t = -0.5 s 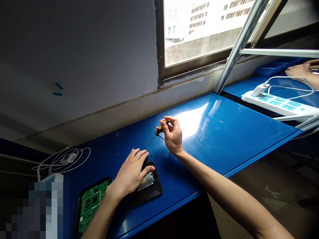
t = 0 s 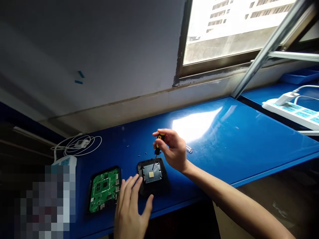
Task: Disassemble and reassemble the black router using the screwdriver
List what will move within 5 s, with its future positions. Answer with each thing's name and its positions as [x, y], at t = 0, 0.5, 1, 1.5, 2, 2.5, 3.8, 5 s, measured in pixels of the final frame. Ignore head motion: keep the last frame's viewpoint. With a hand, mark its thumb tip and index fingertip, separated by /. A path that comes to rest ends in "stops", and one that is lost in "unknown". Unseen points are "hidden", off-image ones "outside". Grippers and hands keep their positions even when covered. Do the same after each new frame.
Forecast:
black and yellow screwdriver: [158, 149] [138, 159] [137, 162] [138, 165] [137, 164] [128, 169] [126, 175] [127, 171]
left hand: [147, 194]/[142, 179] [152, 194]/[149, 181] [153, 196]/[151, 183] [152, 195]/[152, 183] [151, 194]/[152, 183] [152, 194]/[151, 183] [143, 197]/[151, 193] [146, 197]/[151, 194]
right hand: [157, 140]/[158, 133] [137, 158]/[134, 152] [140, 158]/[135, 153] [142, 160]/[137, 153] [142, 160]/[136, 153] [129, 170]/[125, 161] [128, 170]/[124, 168] [134, 163]/[120, 156]

